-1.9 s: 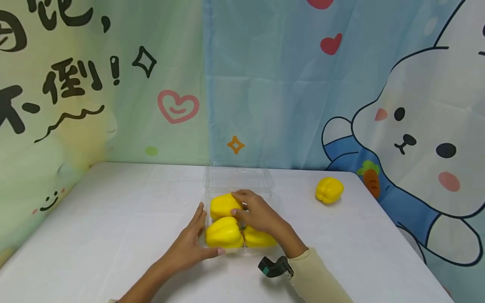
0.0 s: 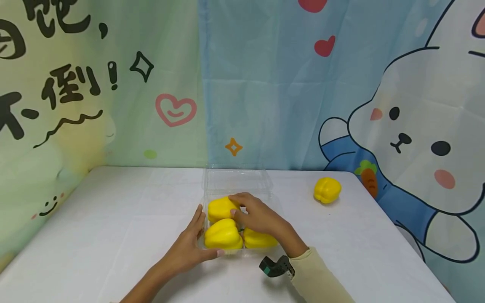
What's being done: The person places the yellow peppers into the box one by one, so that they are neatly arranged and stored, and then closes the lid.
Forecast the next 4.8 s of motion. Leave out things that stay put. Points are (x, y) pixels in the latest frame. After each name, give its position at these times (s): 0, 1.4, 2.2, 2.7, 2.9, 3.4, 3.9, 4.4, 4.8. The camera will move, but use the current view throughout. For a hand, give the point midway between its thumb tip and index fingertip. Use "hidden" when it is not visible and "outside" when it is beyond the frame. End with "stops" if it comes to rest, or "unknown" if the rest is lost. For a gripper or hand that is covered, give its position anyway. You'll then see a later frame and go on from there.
right hand: (236, 203) (266, 183) (291, 178) (305, 175) (309, 175) (326, 172) (336, 175) (336, 182) (337, 184)

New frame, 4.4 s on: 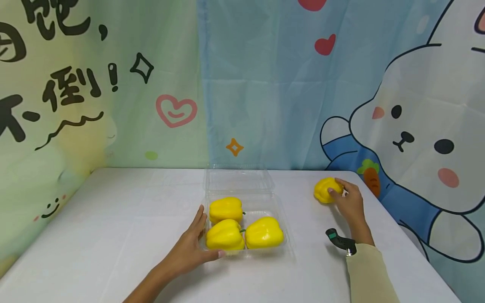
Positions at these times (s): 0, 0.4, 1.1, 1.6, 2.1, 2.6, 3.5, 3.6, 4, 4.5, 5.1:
yellow bell pepper: (328, 190) (329, 192) (322, 195) (314, 196) (312, 193) (304, 190) (282, 186) (280, 186) (273, 189) (268, 193) (265, 197)
right hand: (338, 182) (339, 183) (330, 185) (322, 185) (320, 182) (312, 180) (291, 177) (289, 177) (283, 180) (278, 184) (274, 189)

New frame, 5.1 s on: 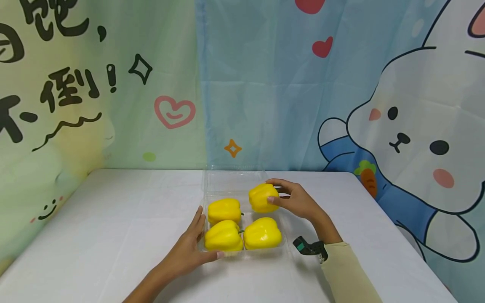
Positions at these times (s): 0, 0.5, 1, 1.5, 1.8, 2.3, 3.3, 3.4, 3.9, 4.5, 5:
yellow bell pepper: (264, 198) (261, 201) (259, 204) (258, 207) stops
right hand: (272, 190) (269, 194) (266, 196) (264, 199) (263, 200) (267, 197) (267, 202) (267, 202) (270, 192) (283, 181) (280, 188)

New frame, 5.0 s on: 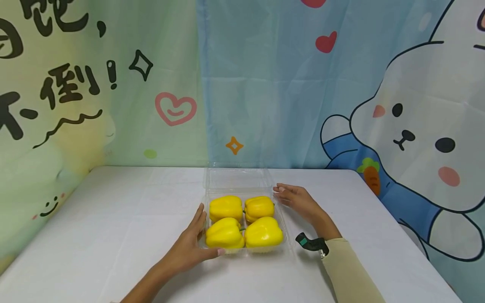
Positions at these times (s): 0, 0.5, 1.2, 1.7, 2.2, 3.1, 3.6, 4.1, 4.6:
right hand: (282, 186) (279, 186) (281, 185) (282, 182) (284, 179) (287, 173) (285, 171) (288, 168) (294, 165)

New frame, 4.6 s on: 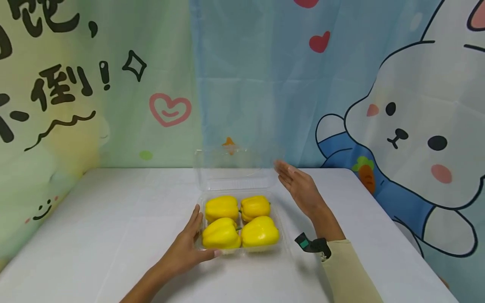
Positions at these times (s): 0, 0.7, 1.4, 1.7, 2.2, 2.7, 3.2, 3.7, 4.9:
left hand: (219, 226) (218, 225) (218, 225) (217, 225) (218, 225) (213, 220) (214, 222) (215, 221) (212, 218)
right hand: (289, 165) (288, 166) (288, 179) (288, 190) (289, 199) (289, 209) (288, 219) stops

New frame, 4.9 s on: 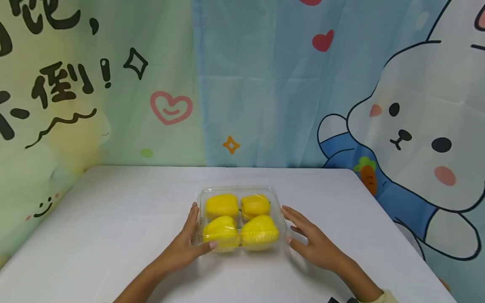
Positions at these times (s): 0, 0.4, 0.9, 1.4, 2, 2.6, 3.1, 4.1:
left hand: (213, 218) (201, 218) (204, 237) (206, 241) (206, 242) (206, 246) (206, 241) (206, 241)

